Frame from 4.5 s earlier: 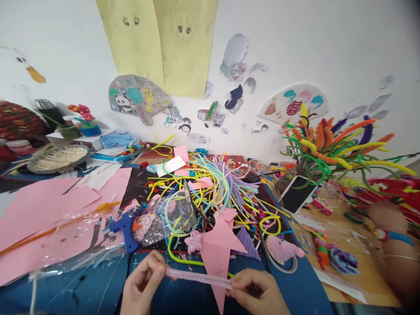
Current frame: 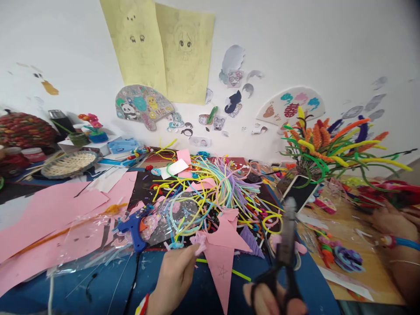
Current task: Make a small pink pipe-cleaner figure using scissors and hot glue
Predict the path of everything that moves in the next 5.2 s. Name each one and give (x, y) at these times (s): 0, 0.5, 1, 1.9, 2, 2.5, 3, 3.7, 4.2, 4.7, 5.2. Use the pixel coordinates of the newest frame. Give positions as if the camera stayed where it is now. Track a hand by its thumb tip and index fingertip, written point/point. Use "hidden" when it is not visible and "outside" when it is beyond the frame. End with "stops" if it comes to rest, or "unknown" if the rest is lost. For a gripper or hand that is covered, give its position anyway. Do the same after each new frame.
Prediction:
pink pipe cleaner: (199, 249) (203, 245) (217, 258) (200, 239) (201, 239) (211, 263) (279, 268) (217, 284) outside outside outside
pink pipe cleaner offcut: hidden hidden hidden (262, 213) (270, 195) hidden hidden hidden hidden hidden hidden
black scissors: (285, 258) (227, 225) (228, 228) stops
pink pipe-cleaner figure: (198, 239) (198, 239) (198, 239) (198, 239) (198, 239) (198, 239) (200, 239) outside outside outside outside
left hand: (195, 251)/(204, 247) (201, 248)/(208, 243) (213, 263)/(210, 277) (195, 245)/(203, 248) (196, 245)/(203, 249) (210, 262)/(212, 279) (201, 243)/(198, 241) (210, 289)/(211, 284) outside outside outside
right hand: (266, 271)/(255, 264) (236, 237)/(235, 226) (215, 261)/(216, 265) (290, 217)/(290, 220) (285, 206)/(287, 207) (210, 259)/(208, 262) (269, 263)/(266, 269) (225, 289)/(219, 281) outside outside outside

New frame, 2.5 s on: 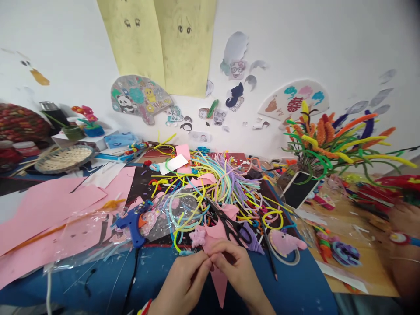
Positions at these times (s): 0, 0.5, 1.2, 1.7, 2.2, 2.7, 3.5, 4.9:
pink pipe cleaner: (211, 261) (282, 266) (217, 281) outside outside outside outside outside
pink pipe-cleaner figure: (198, 236) (200, 236) outside outside outside outside outside outside
left hand: (210, 260)/(212, 276) (200, 240)/(198, 238) (210, 286)/(211, 282) outside outside outside outside outside
right hand: (210, 257)/(208, 260) (272, 262)/(268, 268) (226, 287)/(219, 278) outside outside outside outside outside

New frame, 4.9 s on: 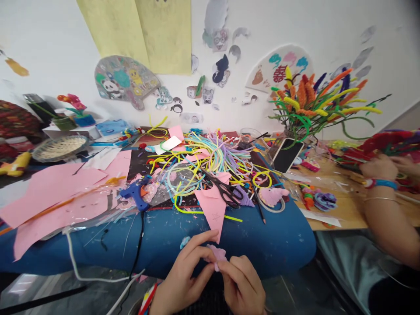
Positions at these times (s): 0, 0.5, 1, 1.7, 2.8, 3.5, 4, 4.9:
pink pipe cleaner: (217, 266) (216, 268) (230, 260) (220, 251) hidden hidden hidden hidden
pink pipe-cleaner figure: (218, 256) (218, 258) (215, 266) (213, 262) (211, 273) (216, 269) (208, 251) (211, 258)
left hand: (208, 262)/(216, 264) (208, 263)/(216, 266) (218, 254)/(216, 263) (213, 247)/(211, 250) (217, 262)/(219, 266) (224, 268)/(216, 258) (211, 251)/(206, 245) (215, 258)/(203, 263)
right hand: (227, 270)/(218, 265) (226, 270)/(218, 268) (220, 259)/(218, 267) (219, 251)/(219, 264) (219, 265)/(217, 272) (220, 257)/(221, 263) (217, 254)/(212, 257) (224, 257)/(221, 267)

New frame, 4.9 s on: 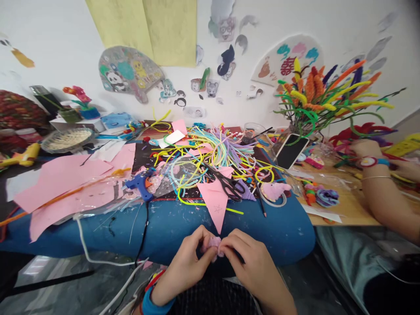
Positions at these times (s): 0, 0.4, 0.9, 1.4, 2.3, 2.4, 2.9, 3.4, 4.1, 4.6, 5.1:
pink pipe-cleaner figure: (213, 245) (206, 237) (203, 234) (205, 242) (207, 244) (204, 245) (201, 233) (202, 234) (201, 240) (199, 234) (199, 238)
left hand: (216, 245)/(205, 250) (208, 232)/(192, 239) (204, 233)/(196, 241) (207, 239)/(192, 244) (208, 243)/(196, 252) (207, 242)/(193, 248) (200, 233)/(190, 245) (207, 234)/(197, 230) (207, 240)/(192, 241) (203, 231)/(188, 239) (204, 237)/(195, 238)
right hand: (225, 245)/(222, 254) (215, 236)/(209, 240) (217, 246)/(213, 252) (213, 237)/(211, 245) (216, 243)/(215, 252) (215, 239)/(213, 249) (214, 243)/(207, 245) (215, 242)/(209, 247) (213, 238)/(210, 245) (212, 240)/(203, 240) (213, 239)/(209, 245)

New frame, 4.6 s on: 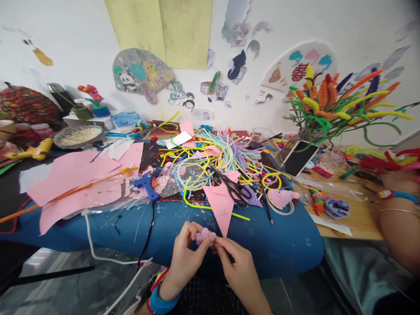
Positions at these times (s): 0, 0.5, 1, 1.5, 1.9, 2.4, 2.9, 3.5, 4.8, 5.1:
pink pipe-cleaner figure: (205, 238) (206, 243) (210, 249) (206, 240) (203, 237) (204, 239) (196, 232) (185, 231) (143, 224) (136, 222)
blue hot glue gun: (146, 184) (146, 184) (146, 184) (146, 184) (146, 184) (146, 184) (146, 184) (146, 184) (155, 177) (179, 188)
left hand: (210, 235)/(195, 242) (211, 241)/(202, 243) (215, 246)/(203, 245) (209, 236)/(191, 242) (207, 235)/(198, 229) (206, 245)/(208, 228) (197, 234)/(194, 225) (188, 231)/(176, 218) (146, 219)/(140, 217) (140, 217)/(133, 215)
right hand: (218, 245)/(209, 244) (220, 244)/(216, 251) (215, 244)/(216, 248) (213, 235)/(211, 243) (212, 243)/(209, 241) (221, 243)/(209, 240) (210, 236)/(204, 232) (207, 232)/(201, 235) (153, 188)/(159, 181) (182, 190)/(165, 192)

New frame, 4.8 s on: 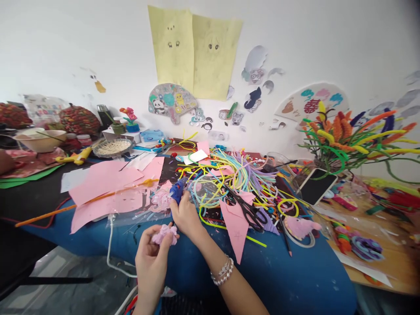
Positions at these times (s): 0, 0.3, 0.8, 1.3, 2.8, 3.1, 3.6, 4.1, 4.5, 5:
pink pipe-cleaner figure: (165, 234) (161, 232) (171, 232) (172, 234) (152, 238) (161, 229) (174, 227) (191, 233) (195, 235) (193, 236)
blue hot glue gun: (177, 191) (201, 204) (221, 254) (217, 254) (184, 207) (165, 197) (167, 199) stops
left hand: (169, 230)/(163, 228) (166, 227)/(158, 225) (174, 229)/(167, 226) (176, 232)/(169, 229) (156, 232)/(145, 233) (164, 225)/(155, 224) (177, 223)/(171, 220) (194, 231)/(190, 226) (195, 237)/(195, 230) (194, 237)/(191, 233)
right hand: (174, 201)/(179, 194) (203, 206)/(186, 206) (216, 265)/(203, 271) (210, 264)/(204, 268) (184, 221)/(187, 210) (163, 205)/(167, 193) (188, 222)/(181, 224) (200, 231)/(199, 232) (202, 233)/(201, 233) (203, 240)/(199, 236)

